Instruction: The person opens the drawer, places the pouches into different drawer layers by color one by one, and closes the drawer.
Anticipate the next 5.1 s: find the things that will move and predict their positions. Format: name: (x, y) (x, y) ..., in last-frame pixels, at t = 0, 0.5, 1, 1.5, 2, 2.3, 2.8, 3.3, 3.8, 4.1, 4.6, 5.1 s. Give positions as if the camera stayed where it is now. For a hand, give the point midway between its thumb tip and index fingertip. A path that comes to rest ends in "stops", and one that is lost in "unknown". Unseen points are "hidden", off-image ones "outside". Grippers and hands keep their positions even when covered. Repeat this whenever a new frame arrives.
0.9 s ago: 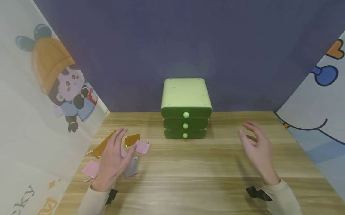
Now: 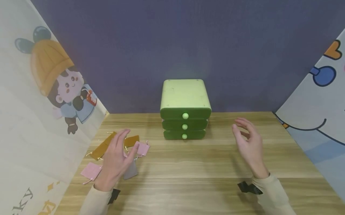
left hand: (133, 138) (135, 137) (139, 137) (145, 137) (149, 136) (152, 136) (156, 138) (161, 137) (165, 138) (168, 137) (172, 134) (176, 131)
right hand: (237, 124) (234, 121) (228, 120) (226, 117) (224, 115) (223, 113) (221, 110) (214, 105) (209, 101) stops

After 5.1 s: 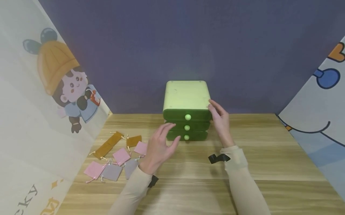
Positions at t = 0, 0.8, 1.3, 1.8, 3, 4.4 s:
left hand: (179, 131) (185, 126) (186, 124) (188, 122) (191, 118) (192, 121)

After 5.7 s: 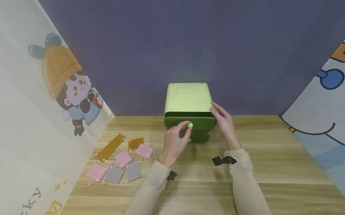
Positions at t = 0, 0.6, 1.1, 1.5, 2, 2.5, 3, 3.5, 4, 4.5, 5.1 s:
dark green top drawer with round knob: (190, 121) (190, 122) (190, 122) (191, 122) (191, 123) (190, 123) (191, 125) (191, 125) (191, 127) stops
left hand: (193, 126) (193, 128) (193, 130) (193, 131) (193, 132) (193, 134) (194, 135) (193, 138) (195, 140) (195, 144) (194, 146)

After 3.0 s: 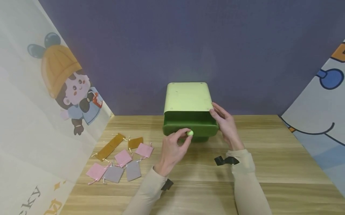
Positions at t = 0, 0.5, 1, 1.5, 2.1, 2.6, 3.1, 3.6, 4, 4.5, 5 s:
left hand: (193, 135) (193, 137) (194, 140) (194, 144) (193, 145) (190, 147) (185, 149) (173, 150) (163, 152) (158, 153) (152, 150)

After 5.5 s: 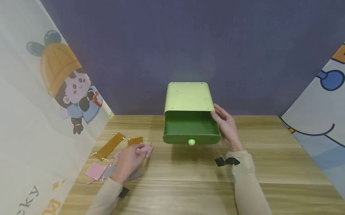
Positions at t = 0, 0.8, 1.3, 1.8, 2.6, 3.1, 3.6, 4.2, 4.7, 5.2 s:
small pink drawstring pouch: (144, 150) (145, 150) (147, 151) (147, 151) (146, 149) (146, 146) (147, 144) (148, 141) stops
left hand: (146, 150) (144, 153) (145, 155) (145, 155) (143, 150) (143, 147) (144, 145) (145, 141) stops

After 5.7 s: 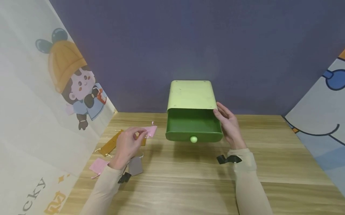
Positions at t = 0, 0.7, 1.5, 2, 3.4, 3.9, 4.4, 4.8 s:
small pink drawstring pouch: (150, 131) (154, 127) (157, 124) (161, 121) (179, 118) (184, 118) (186, 118) (189, 117)
left hand: (147, 133) (151, 129) (154, 126) (157, 123) (174, 119) (180, 119) (182, 118) (186, 117)

